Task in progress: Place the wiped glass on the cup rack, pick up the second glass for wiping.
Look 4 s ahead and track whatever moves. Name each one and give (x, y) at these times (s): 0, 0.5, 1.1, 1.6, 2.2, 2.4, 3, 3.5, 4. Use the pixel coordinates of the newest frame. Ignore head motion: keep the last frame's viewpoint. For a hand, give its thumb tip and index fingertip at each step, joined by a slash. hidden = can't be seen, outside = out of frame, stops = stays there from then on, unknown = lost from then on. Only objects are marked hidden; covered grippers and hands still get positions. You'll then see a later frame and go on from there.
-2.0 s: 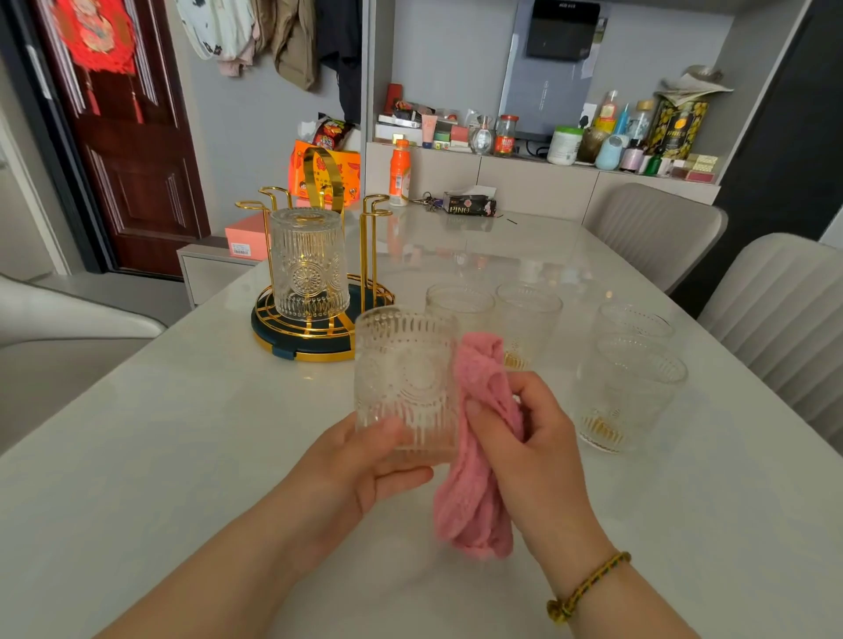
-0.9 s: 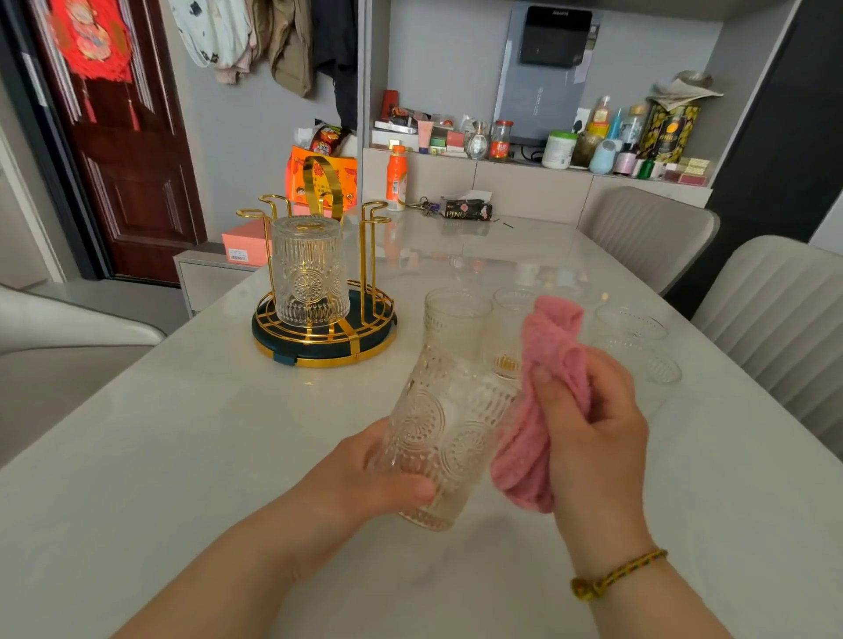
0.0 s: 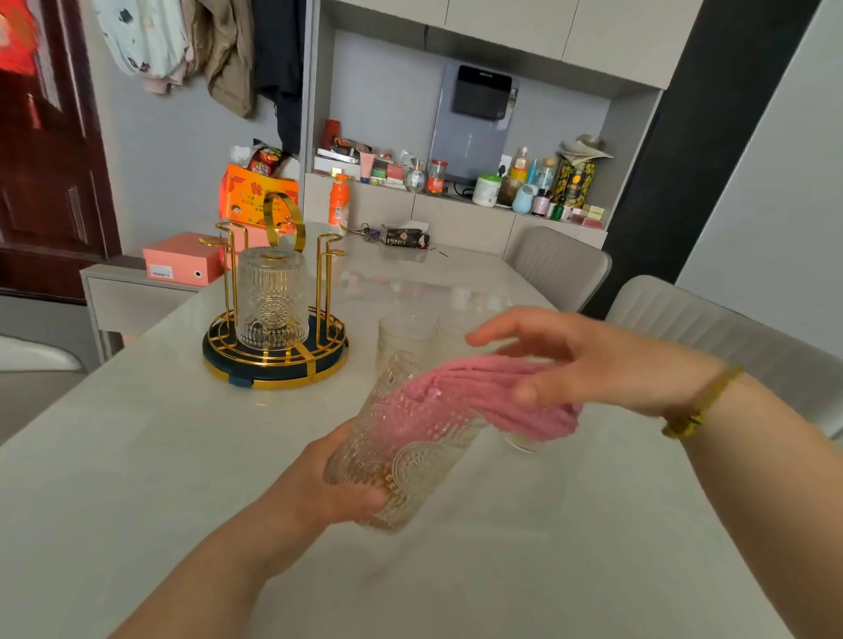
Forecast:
pink cloth: (477, 395) (436, 428) (424, 449) (430, 458) (429, 443) (422, 446) (425, 444) (414, 451) (416, 452)
left hand: (387, 553)/(412, 430) (394, 524)/(417, 450) (401, 484)/(386, 392) (385, 465)/(380, 385) (401, 475)/(387, 401) (387, 421)/(386, 423) (382, 407)/(390, 414) (382, 425)/(384, 414) (372, 404)/(379, 412)
right hand: (486, 417)/(462, 353) (430, 369)/(411, 388) (436, 429)/(415, 440) (447, 425)/(411, 446) (453, 463)/(416, 437) (397, 492)/(409, 426) (403, 478)/(410, 435) (397, 489)/(403, 436) (401, 500)/(403, 430)

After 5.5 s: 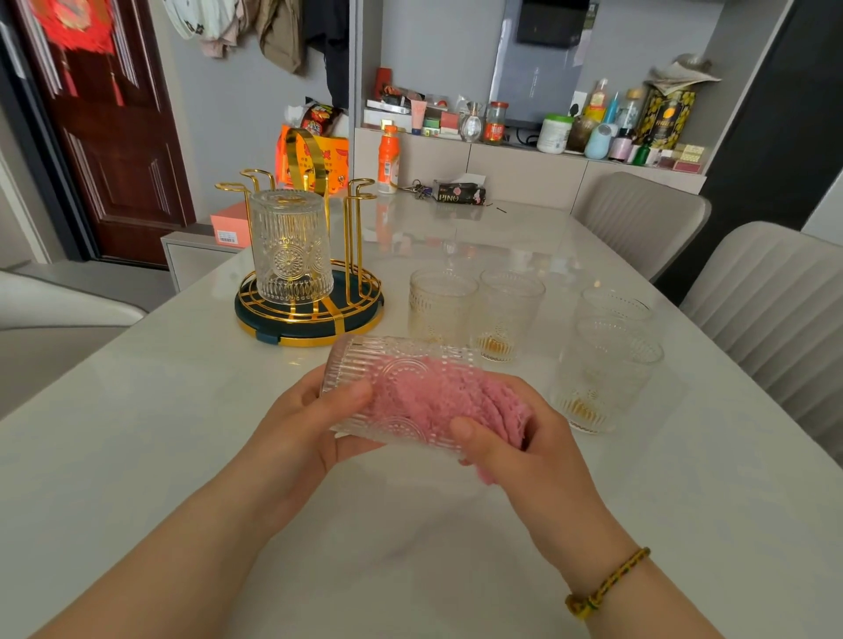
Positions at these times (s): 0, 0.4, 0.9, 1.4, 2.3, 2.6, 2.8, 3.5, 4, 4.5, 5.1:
pink cloth: (450, 406) (470, 402) (508, 405) (493, 419) (424, 479) (439, 452) (416, 483) (445, 463) (532, 360) (497, 413) (488, 431)
clear embossed drinking glass: (404, 393) (364, 365) (344, 343) (420, 376) (345, 353) (356, 356) (349, 354) (357, 361) (426, 409) (430, 433) (423, 466)
left hand: (373, 420)/(399, 371) (340, 391)/(362, 336) (321, 367)/(346, 312) (428, 443)/(404, 380) (401, 414)/(385, 355) (415, 424)/(397, 358) (406, 416)/(383, 348) (403, 444)/(387, 361) (438, 498)/(409, 379) (425, 518)/(425, 400) (376, 374)/(441, 406)
right hand: (449, 440)/(451, 384) (465, 441)/(472, 399) (512, 382)/(538, 371) (484, 387)/(507, 354) (417, 443)/(413, 416) (431, 422)/(422, 392) (402, 457)/(394, 431) (430, 452)/(430, 401) (518, 385)/(531, 343) (476, 392)/(499, 367) (440, 444)/(465, 411)

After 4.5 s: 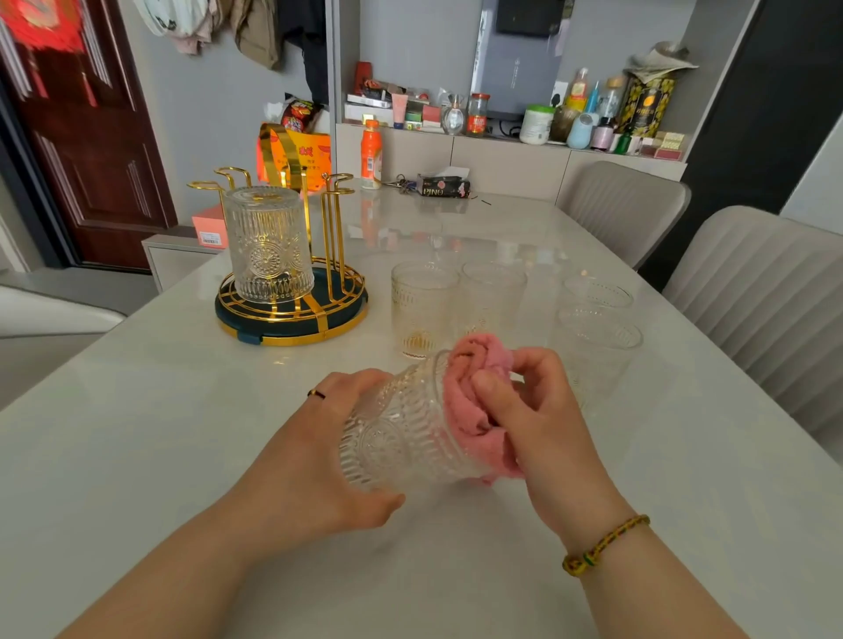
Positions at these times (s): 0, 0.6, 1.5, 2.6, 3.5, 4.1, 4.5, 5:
pink cloth: (477, 402) (469, 421) (474, 420) (460, 424) (445, 451) (453, 418) (465, 420) (438, 458)
clear embossed drinking glass: (412, 426) (404, 458) (394, 426) (392, 431) (398, 419) (395, 431) (396, 419) (390, 412)
left hand: (409, 510)/(405, 392) (354, 368)/(423, 398) (351, 341)/(406, 371) (361, 352)/(398, 375) (338, 346)/(364, 339) (339, 340)/(378, 355) (325, 323)/(395, 341) (340, 340)/(358, 321)
right hand: (455, 382)/(479, 356) (422, 435)/(444, 401) (417, 412)/(454, 383) (410, 434)/(448, 385) (399, 404)/(385, 404) (412, 412)/(425, 393) (423, 396)/(450, 370) (426, 409)/(397, 405)

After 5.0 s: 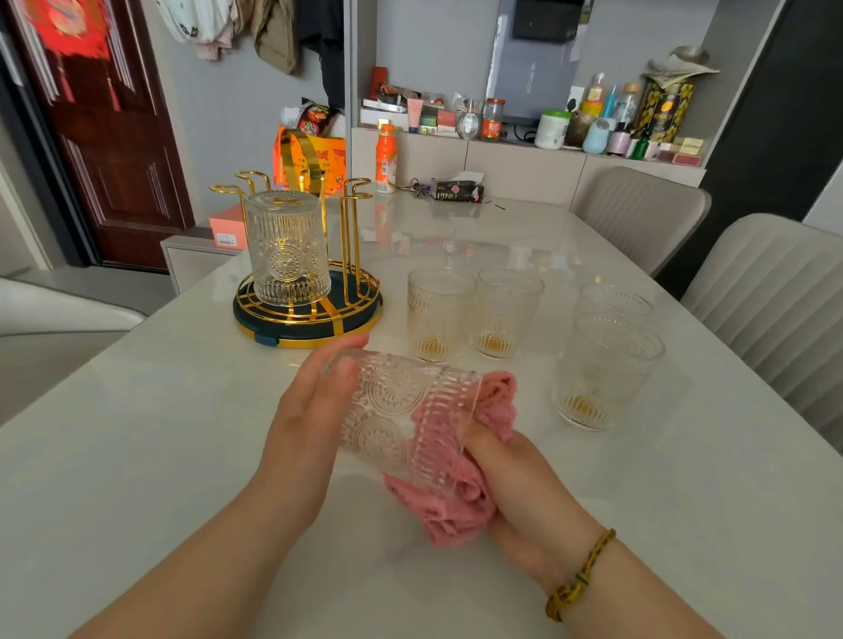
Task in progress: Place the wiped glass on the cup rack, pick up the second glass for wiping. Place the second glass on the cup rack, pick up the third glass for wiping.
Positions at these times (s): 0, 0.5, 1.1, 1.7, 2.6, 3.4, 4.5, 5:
pink cloth: (454, 468) (470, 442) (386, 416) (380, 410) (420, 394) (598, 535) (718, 489) (581, 424)
clear embossed drinking glass: (406, 419) (360, 375) (144, 111) (212, 183) (220, 230) stops
clear embossed drinking glass: (607, 374) (607, 374) (607, 374) (607, 374) (607, 374) (607, 374) (591, 375) (478, 372)
left hand: (359, 347)/(377, 327) (307, 316)/(346, 315) (164, 48)/outside (256, 156)/(202, 115) (208, 172)/(205, 146) (598, 410)/(615, 420) (617, 413)/(575, 352) (486, 370)/(481, 356)
right hand: (443, 417)/(413, 412) (468, 391)/(441, 382) (365, 440)/(394, 364) (360, 463)/(396, 355) (397, 397)/(435, 340) (557, 477)/(575, 420) (734, 448)/(742, 472) (579, 392)/(604, 415)

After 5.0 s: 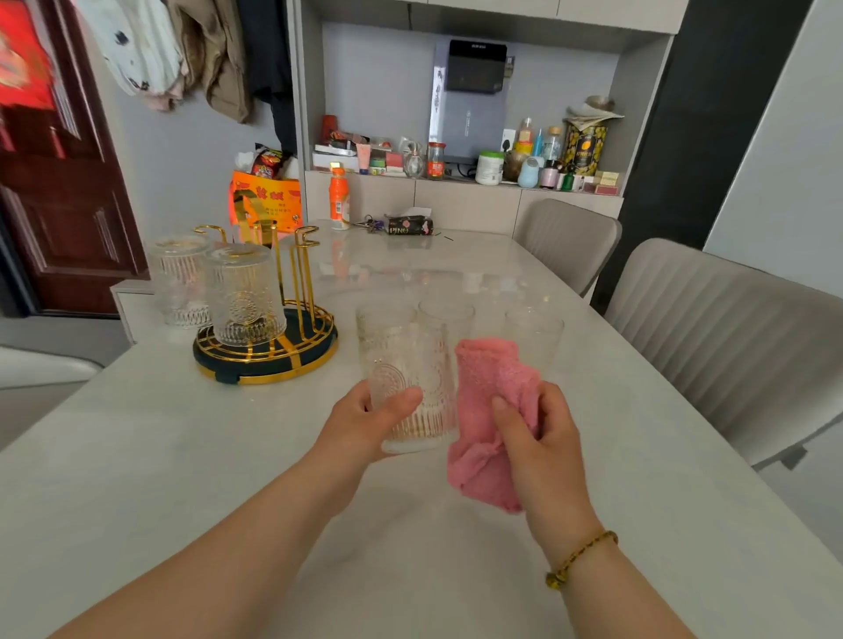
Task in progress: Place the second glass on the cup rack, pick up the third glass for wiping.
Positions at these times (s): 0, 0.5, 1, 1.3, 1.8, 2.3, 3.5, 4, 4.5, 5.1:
pink cloth: (490, 422) (414, 404) (422, 410) (430, 441) (435, 432) (434, 430) (416, 406) (422, 411) (425, 414) (437, 409)
clear embossed drinking glass: (411, 387) (367, 384) (380, 396) (366, 388) (378, 393) (376, 391) (382, 391) (381, 385) (382, 386) (391, 387)
left hand: (417, 386)/(413, 374) (369, 384)/(388, 378) (403, 396)/(401, 393) (363, 382)/(395, 387) (375, 397)/(401, 396) (369, 393)/(398, 398) (395, 412)/(394, 393) (392, 406)/(401, 394) (390, 408)/(407, 401) (400, 414)/(415, 402)
right hand: (489, 396)/(504, 412) (395, 388)/(410, 375) (406, 412)/(414, 399) (411, 399)/(423, 408) (418, 389)/(435, 403) (415, 385)/(428, 392) (404, 404)/(405, 388) (409, 410)/(408, 393) (413, 414)/(412, 398) (420, 403)/(425, 394)

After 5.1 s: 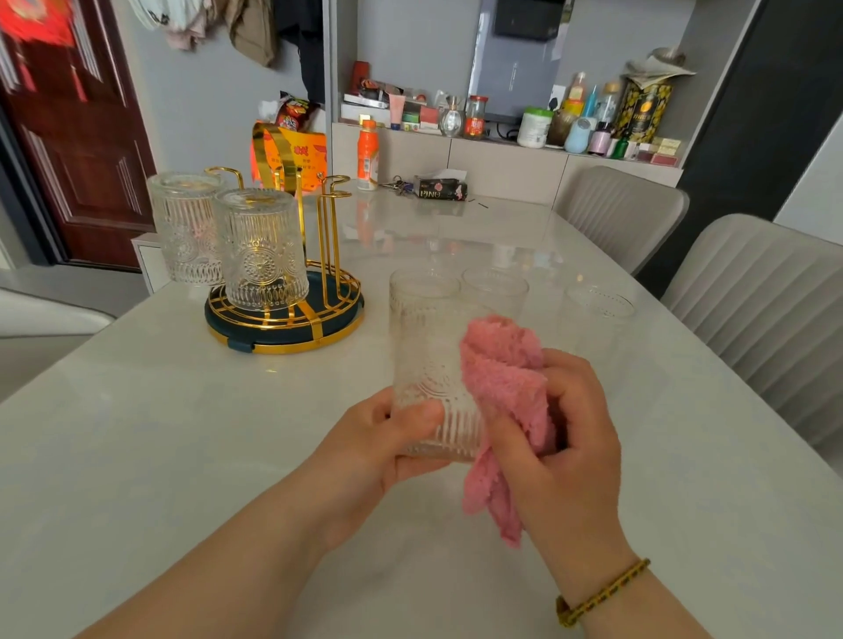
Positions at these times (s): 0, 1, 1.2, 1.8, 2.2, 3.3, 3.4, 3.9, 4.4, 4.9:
pink cloth: (506, 415) (491, 426) (492, 410) (483, 430) (520, 410) (496, 413) (501, 415) (483, 405) (458, 420) (468, 424)
clear embossed drinking glass: (441, 378) (427, 360) (438, 348) (420, 357) (445, 365) (434, 357) (438, 361) (431, 359) (410, 356) (411, 355)
left hand: (458, 419)/(465, 396) (403, 373)/(449, 364) (396, 364)/(424, 368) (440, 386)/(448, 385) (454, 425)/(468, 395) (425, 395)/(449, 376) (414, 388)/(450, 384) (448, 411)/(443, 378) (408, 371)/(433, 376) (405, 377)/(434, 373)
right hand: (483, 404)/(491, 394) (483, 400)/(495, 385) (477, 410)/(484, 376) (464, 389)/(482, 396) (502, 366)/(520, 377) (485, 384)/(507, 382) (486, 380)/(514, 382) (462, 411)/(471, 383) (443, 429)/(449, 412) (446, 411)/(459, 405)

